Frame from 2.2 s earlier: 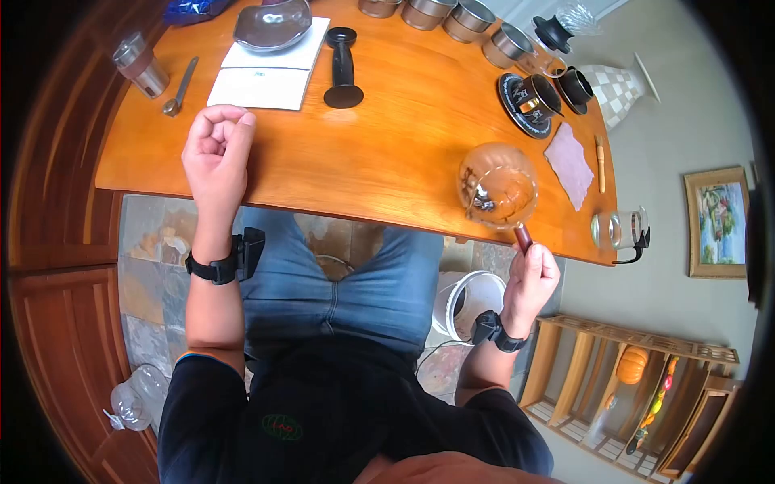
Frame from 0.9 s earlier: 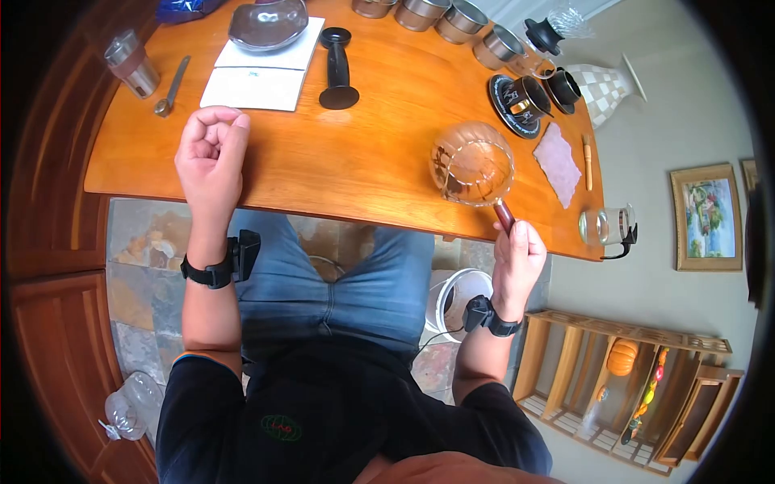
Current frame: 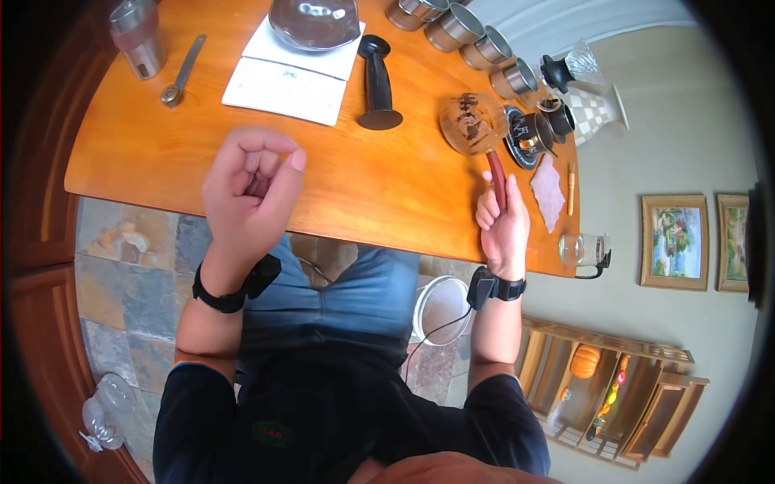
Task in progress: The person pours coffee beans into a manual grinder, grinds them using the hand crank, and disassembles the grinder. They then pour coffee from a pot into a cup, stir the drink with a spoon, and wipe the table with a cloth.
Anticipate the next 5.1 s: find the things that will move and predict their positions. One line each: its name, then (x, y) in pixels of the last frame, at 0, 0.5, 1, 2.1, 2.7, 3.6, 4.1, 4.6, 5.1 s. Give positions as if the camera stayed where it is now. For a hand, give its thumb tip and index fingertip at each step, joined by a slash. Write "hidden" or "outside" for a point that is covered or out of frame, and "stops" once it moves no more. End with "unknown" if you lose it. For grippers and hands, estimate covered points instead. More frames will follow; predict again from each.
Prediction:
glass pot with wooden handle: (473, 125) (471, 116) (471, 116) (474, 116) (583, 122) (585, 125) (611, 120) (577, 126) (587, 120)
left hand: (296, 155)/(286, 147) (303, 170)/(295, 157) (321, 171)/(315, 163) (336, 179)/(332, 172) (333, 176)/(327, 170) stops
right hand: (515, 176)/(485, 175) (537, 200)/(519, 200) (539, 178)/(529, 186) (512, 155)/(481, 166) (591, 149)/(573, 161) (585, 162)/(585, 175) (607, 159)/(609, 171) (577, 161)/(578, 175) (590, 154)/(572, 160)

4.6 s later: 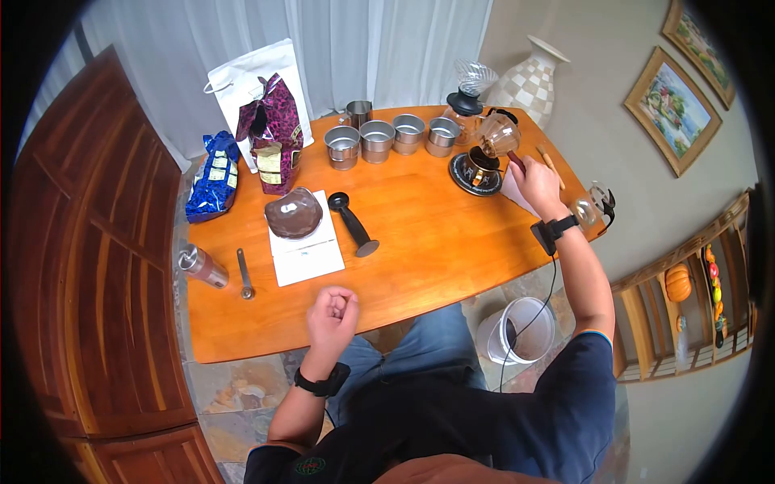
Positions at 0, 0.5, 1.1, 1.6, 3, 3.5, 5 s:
glass pot with wooden handle: (498, 136) (497, 127) (406, 184) (414, 174) stops
right hand: (512, 164)/(523, 170) (514, 153)/(508, 167) (428, 198)/(427, 214) (430, 190)/(424, 206) (506, 234)/(504, 234) (519, 233)/(516, 236) (527, 206)/(530, 194)

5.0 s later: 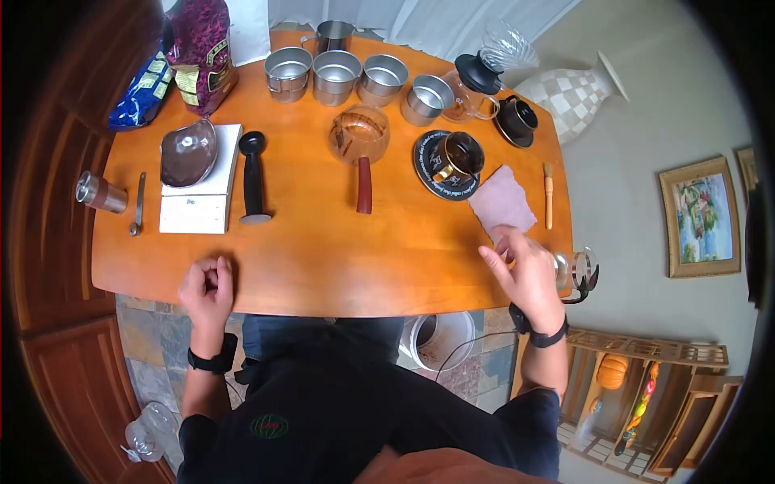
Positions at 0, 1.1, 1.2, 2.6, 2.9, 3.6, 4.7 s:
small dark stirring spoon: (466, 173) (475, 158) (474, 153) (471, 160) (461, 148) (464, 159) (467, 143)
right hand: (484, 251)/(498, 236) (486, 163)/(498, 170) (487, 154)/(497, 158) (478, 162)/(483, 161) (469, 150)/(471, 147) (471, 163)/(476, 162) (472, 143)/(477, 143)

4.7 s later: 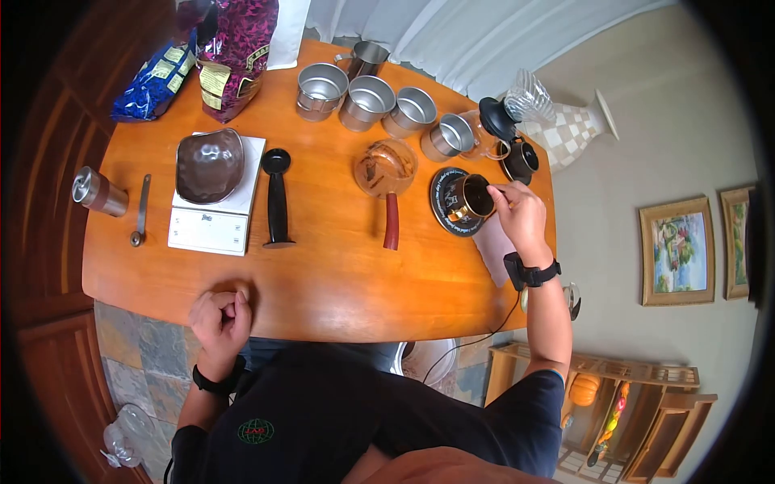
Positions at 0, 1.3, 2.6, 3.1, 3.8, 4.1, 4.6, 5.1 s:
right hand: (491, 190)/(494, 189) (490, 202)/(493, 201) (489, 205)/(492, 204) (495, 205)/(499, 205) (494, 206)/(498, 207) (488, 201)/(491, 201) (489, 207)/(492, 205) (495, 207)/(499, 207)

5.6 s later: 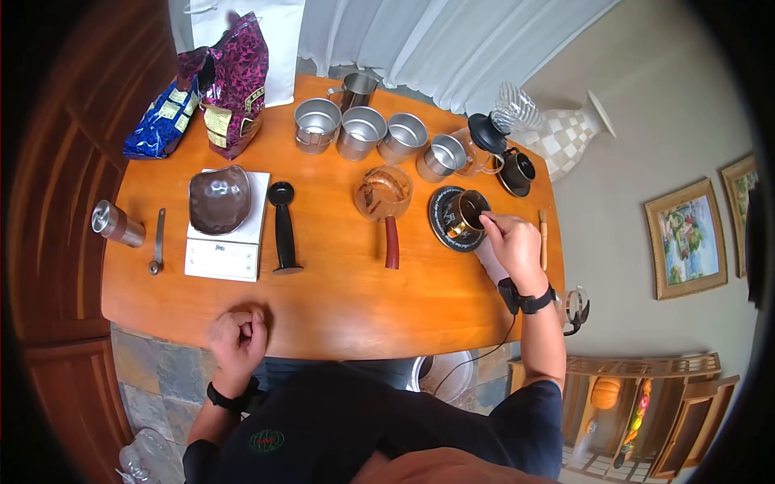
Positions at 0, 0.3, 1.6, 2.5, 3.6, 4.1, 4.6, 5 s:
small dark stirring spoon: (478, 217) (481, 210) (475, 213) (477, 208) (481, 214) (478, 219) (487, 218) (492, 224)
left hand: (255, 314)/(251, 323) (254, 313)/(251, 324) (255, 315)/(250, 325) (257, 316)/(252, 325) (256, 317)/(252, 325) (258, 318)/(252, 328) (257, 308)/(252, 315) (265, 331)/(258, 335)

